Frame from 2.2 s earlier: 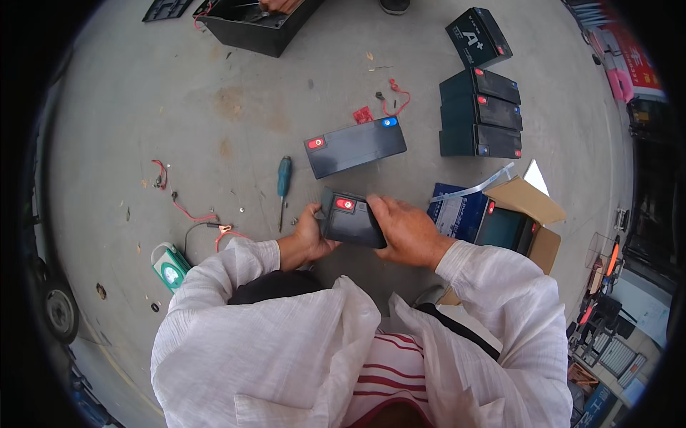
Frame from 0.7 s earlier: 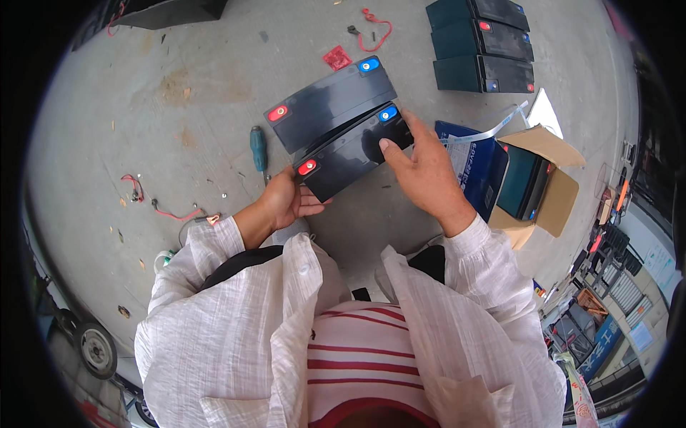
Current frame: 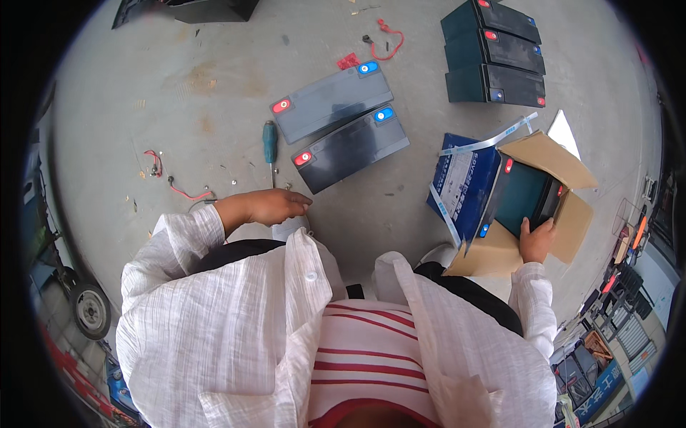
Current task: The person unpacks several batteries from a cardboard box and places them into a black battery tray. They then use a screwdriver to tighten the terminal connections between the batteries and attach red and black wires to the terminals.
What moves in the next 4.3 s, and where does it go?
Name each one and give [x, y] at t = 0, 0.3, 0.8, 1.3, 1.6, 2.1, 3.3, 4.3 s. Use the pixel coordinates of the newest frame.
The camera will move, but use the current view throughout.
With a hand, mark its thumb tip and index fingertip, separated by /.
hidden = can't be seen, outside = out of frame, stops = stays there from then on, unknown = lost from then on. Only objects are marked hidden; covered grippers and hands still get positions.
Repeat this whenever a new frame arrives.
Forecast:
dark battery with red and blue terminals: [533, 199] [531, 195] [526, 198] [522, 195] [522, 199] [532, 210] [435, 87] [412, 57]
blue printed cardboard box: [512, 203] [518, 205] [540, 222] [532, 220] [529, 216] [521, 220] [463, 176] [559, 215]
left hand: [306, 209]/[309, 204] [357, 227]/[352, 217] [493, 220]/[468, 164] [474, 205]/[449, 153] [472, 185]/[441, 152] [477, 194]/[450, 157] [375, 139]/[367, 81] [454, 219]/[497, 178]
right hand: [527, 217]/[553, 216] [527, 202]/[553, 212] [523, 196]/[548, 202] [520, 196]/[547, 199] [519, 201]/[543, 201] [534, 215]/[560, 205] [427, 91]/[466, 68] [476, 163]/[505, 158]

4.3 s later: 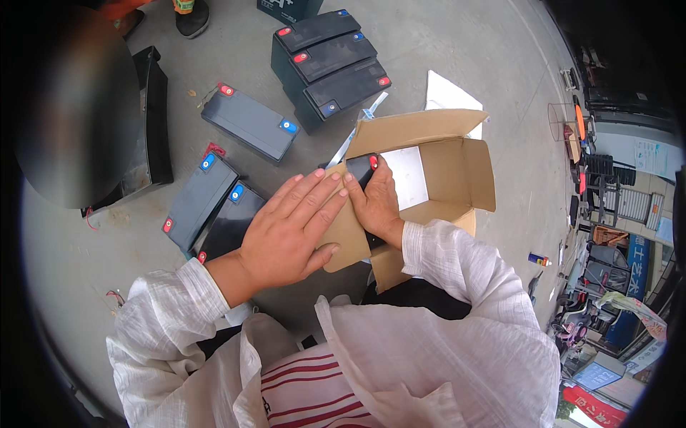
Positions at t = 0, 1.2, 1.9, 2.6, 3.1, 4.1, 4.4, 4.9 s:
dark battery with red and blue terminals: [364, 193] [389, 197] [446, 252] [158, 321] [130, 259] [135, 249] stops
blue printed cardboard box: [413, 190] [417, 183] [452, 115] [476, 134] stops
teal-handled screwdriver: [191, 257] [191, 257] [191, 257] [191, 257] [191, 257] [200, 252] [177, 298] [145, 298]
left hand: [330, 249]/[343, 192] [371, 199]/[332, 194] [375, 170]/[381, 190] [134, 310]/[168, 290] [123, 265]/[133, 251] [212, 267]/[208, 269] [190, 309]/[192, 311] [158, 309]/[152, 312]
right hand: [345, 180]/[379, 155] [378, 196]/[406, 170] [468, 266]/[488, 188] [207, 341]/[158, 274] [146, 269]/[119, 246] [237, 223]/[226, 207] [241, 222]/[229, 206] [217, 196]/[207, 185]

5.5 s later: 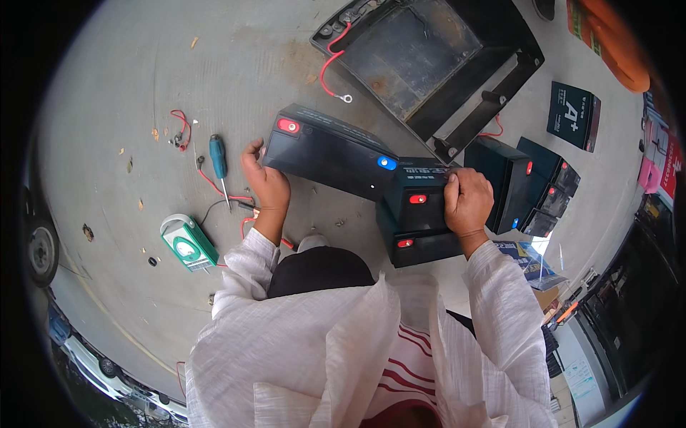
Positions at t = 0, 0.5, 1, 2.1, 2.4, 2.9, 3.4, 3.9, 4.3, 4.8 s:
black plastic battery tray: [427, 70] [427, 70] [427, 70] [440, 42] [429, 42] [446, 60] [452, 59] [446, 57] [442, 60] [459, 63]
red test probe with lead: [286, 244] [286, 244] [280, 252] hidden hidden hidden hidden hidden [242, 200] [242, 200]
thin black wire: hidden hidden hidden [382, 2] [382, 2] [402, 21] outside outside outside outside
left hand: [267, 151]/[260, 142] [242, 216]/[242, 218] [267, 238]/[265, 241] [319, 37]/[298, 11] [316, 44]/[290, 29] [383, 27]/[377, 12] outside outside [316, 98]/[290, 80] [271, 177]/[288, 103]
right hand: [451, 177]/[454, 177] [455, 172]/[454, 173] [451, 164]/[451, 162] [431, 163]/[438, 153] [432, 165]/[442, 140] [461, 150]/[470, 142] [460, 154]/[470, 142] [461, 152]/[470, 141] [469, 150]/[475, 141] [474, 177]/[482, 161]

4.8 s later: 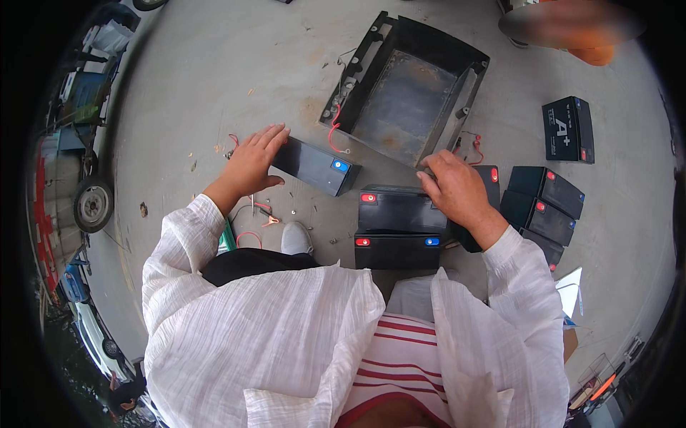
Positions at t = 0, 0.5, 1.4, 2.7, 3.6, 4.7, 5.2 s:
dark battery with red and blue terminals: [311, 165] [308, 171] [275, 186] [391, 101] [386, 129] stops
left hand: [276, 178]/[287, 127] [293, 178]/[304, 151] [244, 212]/[264, 160] [357, 115]/[392, 74] [362, 127]/[388, 102] [365, 121]/[382, 100] [342, 155]/[352, 136]
right hand: [422, 179]/[428, 165] [323, 175]/[323, 151] [306, 215]/[302, 170] [411, 131]/[417, 92] [405, 147]/[407, 116] [404, 141]/[410, 119] [426, 149]/[431, 129]

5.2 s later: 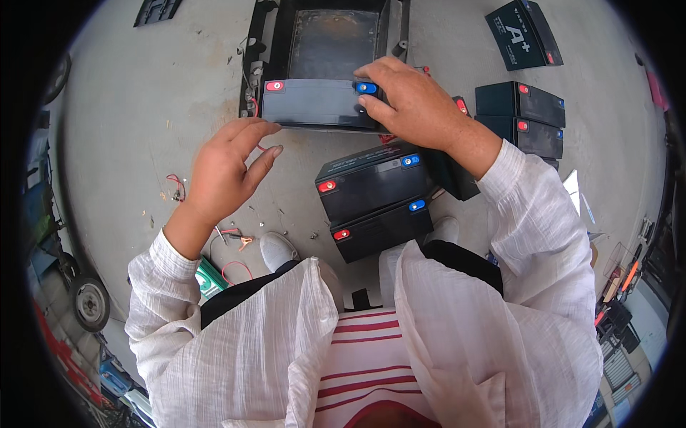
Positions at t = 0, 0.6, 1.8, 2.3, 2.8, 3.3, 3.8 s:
dark battery with red and blue terminals: [372, 182] [372, 182] [368, 178] [338, 185] [269, 205] [261, 182] [275, 190]
dark battery with red and blue terminals: [319, 104] [333, 105] [320, 104] stops
left hand: [274, 157]/[276, 130] [299, 134]/[309, 69] [327, 208]/[335, 157] [303, 223]/[295, 179] [271, 217]/[260, 229] [270, 223]/[271, 205] [251, 194]/[265, 158]
right hand: [369, 108]/[367, 83] [366, 132]/[361, 76] [401, 200]/[412, 142] [373, 197]/[380, 143] [280, 185]/[290, 167] [279, 213]/[272, 157] [304, 207]/[289, 160]

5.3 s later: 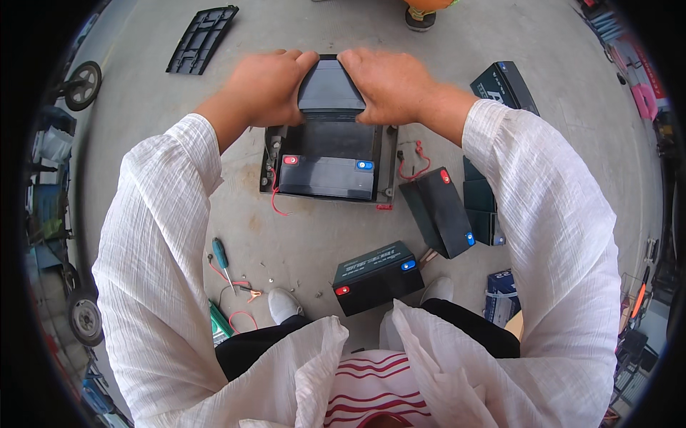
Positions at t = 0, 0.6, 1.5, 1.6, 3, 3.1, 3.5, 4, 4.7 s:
dark battery with red and blue terminals: [377, 278] [377, 278] [377, 278] [377, 278] [378, 281] [377, 279] [371, 272] [361, 257] [328, 83]
dark battery with red and blue terminals: [329, 89] [329, 122] [334, 133] [333, 134] stops
left hand: [292, 112]/[309, 61] [303, 140]/[317, 97] [320, 102]/[305, 113] [327, 100]/[306, 115] [362, 310]/[370, 261] [357, 310]/[368, 260] [346, 287]/[361, 247] [318, 284]/[340, 229] [287, 103]/[315, 54]
right hand: [365, 110]/[348, 64] [357, 139]/[346, 101] [324, 124]/[350, 126] [320, 126]/[344, 128] [401, 287]/[381, 254] [402, 288]/[384, 257] [394, 285]/[387, 254] [398, 275]/[394, 236] [360, 103]/[355, 60]

